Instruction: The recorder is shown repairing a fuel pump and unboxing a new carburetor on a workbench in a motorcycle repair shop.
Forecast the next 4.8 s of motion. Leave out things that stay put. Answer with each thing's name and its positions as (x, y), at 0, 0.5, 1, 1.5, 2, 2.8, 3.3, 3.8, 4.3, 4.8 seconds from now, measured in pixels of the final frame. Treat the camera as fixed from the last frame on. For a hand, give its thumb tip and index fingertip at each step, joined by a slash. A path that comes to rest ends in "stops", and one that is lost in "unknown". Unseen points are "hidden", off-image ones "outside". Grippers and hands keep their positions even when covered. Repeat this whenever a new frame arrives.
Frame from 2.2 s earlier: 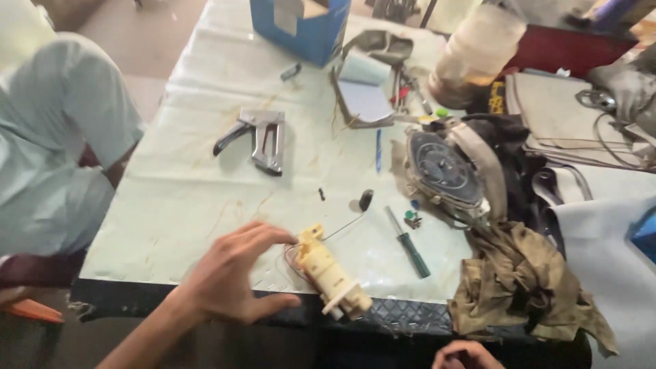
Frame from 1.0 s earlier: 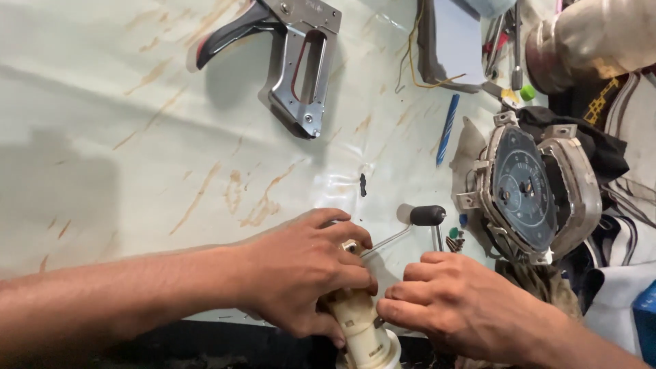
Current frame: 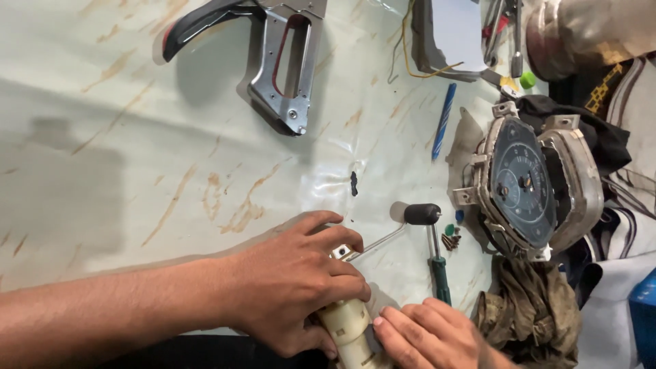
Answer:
cream plastic fuel pump with float arm: (346, 323) (346, 327) (338, 323) (339, 321) (324, 324) (358, 299) (348, 299) (338, 316) (340, 306) (341, 308)
green-handled screwdriver: (437, 262) (437, 262) (437, 262) (437, 262) (437, 262) (437, 262) (449, 277) (403, 358) (430, 333) (438, 329)
flat black metal strip with holes: (372, 336) (369, 341) (367, 349) (363, 346) (360, 350) (362, 339) (364, 330) hidden hidden hidden
left hand: (326, 350)/(355, 297) (326, 354)/(356, 303) (313, 356)/(356, 309) (316, 351)/(355, 302) (298, 359)/(338, 309) (337, 346)/(378, 356) (334, 348)/(372, 339) (301, 348)/(318, 336) (310, 332)/(338, 332) (307, 331)/(335, 324)
right hand: (393, 337)/(385, 319) (393, 336)/(380, 321) (382, 362)/(376, 335) (367, 355)/(372, 331) (366, 360)/(376, 346) (386, 354)/(392, 350) (459, 296)/(474, 272) outside/(465, 355) (467, 349)/(410, 328) (466, 331)/(397, 317)

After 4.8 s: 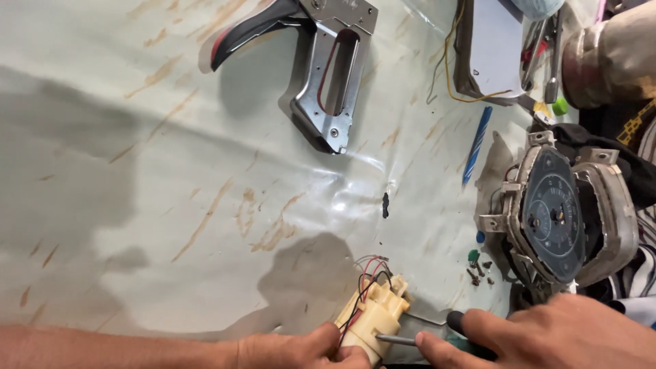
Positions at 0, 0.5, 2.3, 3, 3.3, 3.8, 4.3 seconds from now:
cream plastic fuel pump with float arm: (371, 324) (375, 323) (366, 319) (372, 320) (362, 316) (371, 306) (372, 305)
green-handled screwdriver: (449, 344) (403, 333) hidden (411, 365) (383, 347) outside (405, 357)
flat black metal strip with holes: hidden hidden (458, 357) (386, 345) (390, 344) (396, 343) (386, 333)
left hand: (339, 347)/(369, 342) (332, 342)/(351, 341) (320, 347)/(349, 354) (319, 350)/(351, 358) (323, 352)/(336, 349) (335, 347)/(352, 350) (323, 338)/(343, 338)
right hand: (507, 361)/(431, 339) (468, 346)/(415, 328) outside outside/(409, 352) outside/(361, 350) outside/(419, 350) (435, 358)/(423, 343)

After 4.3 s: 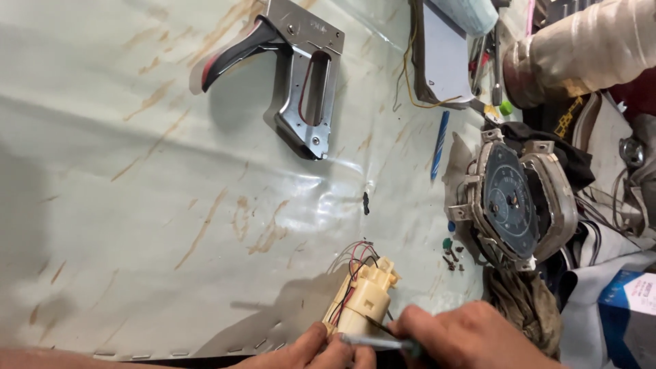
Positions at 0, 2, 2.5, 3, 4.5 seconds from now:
cream plastic fuel pump with float arm: (364, 302) hidden hidden (334, 292) (356, 287)
green-handled screwdriver: (398, 345) hidden (402, 355) hidden (471, 326)
flat black metal strip with holes: (379, 326) (371, 332) (378, 328) (354, 329) (450, 295)
right hand: (424, 342)/(412, 330) (388, 339)/(391, 324) (408, 345)/(405, 329) (383, 339)/(379, 331) (454, 309)/(461, 301)

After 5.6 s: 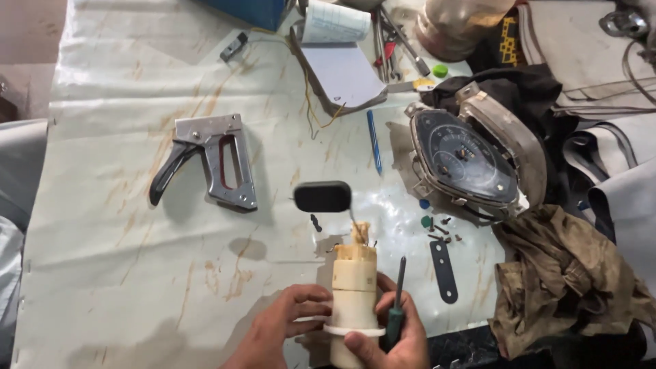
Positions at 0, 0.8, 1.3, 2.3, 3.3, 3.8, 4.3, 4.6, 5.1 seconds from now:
cream plastic fuel pump with float arm: (354, 292) (337, 304) (333, 307) (334, 303) (332, 316) (329, 311) (337, 318) (344, 327) (332, 325)
green-handled screwdriver: (396, 311) (384, 325) (403, 322) (406, 326) (488, 279) (482, 289) (413, 287) stops
flat black metal strip with holes: (443, 271) (443, 271) (443, 271) (443, 271) (452, 271) (451, 273) (452, 269) (467, 271) (373, 350)
left hand: (317, 357)/(323, 300) (295, 333)/(320, 301) (301, 339)/(324, 305) (305, 328)/(323, 304) outside/(318, 302) (318, 367)/(315, 287) outside/(328, 299) outside/(334, 304) (293, 344)/(332, 274)
right hand: (351, 333)/(375, 314) (405, 342)/(388, 310) (425, 335)/(389, 308) (430, 337)/(392, 314) (450, 290)/(475, 280) (467, 288)/(484, 278) (448, 286)/(466, 265) (467, 284)/(479, 267) (375, 355)/(383, 340)

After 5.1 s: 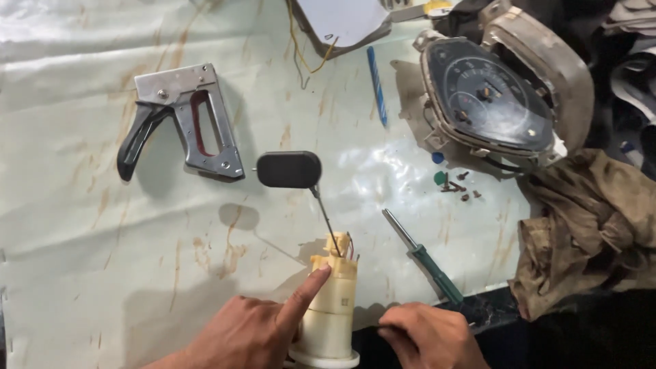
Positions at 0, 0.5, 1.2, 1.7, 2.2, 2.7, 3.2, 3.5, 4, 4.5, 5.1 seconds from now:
cream plastic fuel pump with float arm: (330, 305) (333, 303) (334, 300) (338, 300) (334, 301) (329, 287) (335, 295) (348, 296) (365, 301) (353, 298) (352, 299)
flat black metal strip with holes: (377, 327) hidden hidden (359, 318) (356, 323) (372, 320) (386, 317) (364, 311) (366, 309) (363, 315) (358, 314)
left hand: (289, 326)/(326, 251) (298, 326)/(314, 273) (296, 316)/(319, 280) (312, 316)/(325, 266) (313, 319)/(322, 267) (310, 315)/(318, 267) (310, 328)/(320, 271) (326, 344)/(337, 328) (347, 360)/(353, 332) (335, 358)/(342, 342) (337, 363)/(346, 349)
right hand: (381, 330)/(389, 316) (373, 312)/(374, 305) (379, 305)/(380, 298) (382, 326)/(372, 306) (388, 330)/(390, 311) (396, 322)/(389, 307) (421, 325)/(407, 305) (396, 321)/(389, 307) (418, 327)/(403, 301) (414, 328)/(399, 301) (393, 322)/(390, 307)

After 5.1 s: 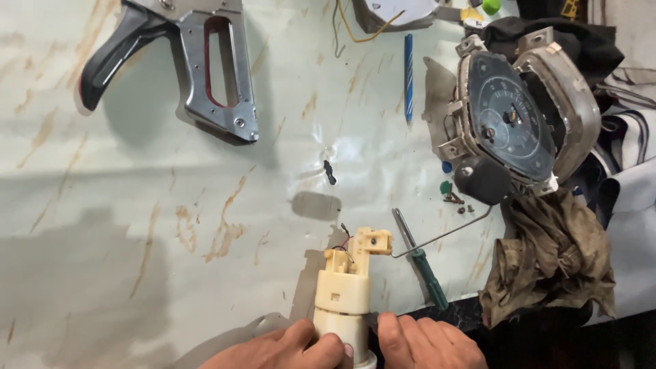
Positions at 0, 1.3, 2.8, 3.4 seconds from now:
cream plastic fuel pump with float arm: (342, 299) (324, 297) (321, 298) (320, 305)
flat black metal strip with holes: (372, 324) (351, 325) hidden hidden
left hand: (322, 368)/(331, 353) (319, 354)/(296, 352) (325, 346)/(298, 340) (306, 343)/(304, 335)
right hand: (394, 331)/(393, 315) (349, 321)/(363, 293) (400, 319)/(387, 301) (393, 312)/(382, 295)

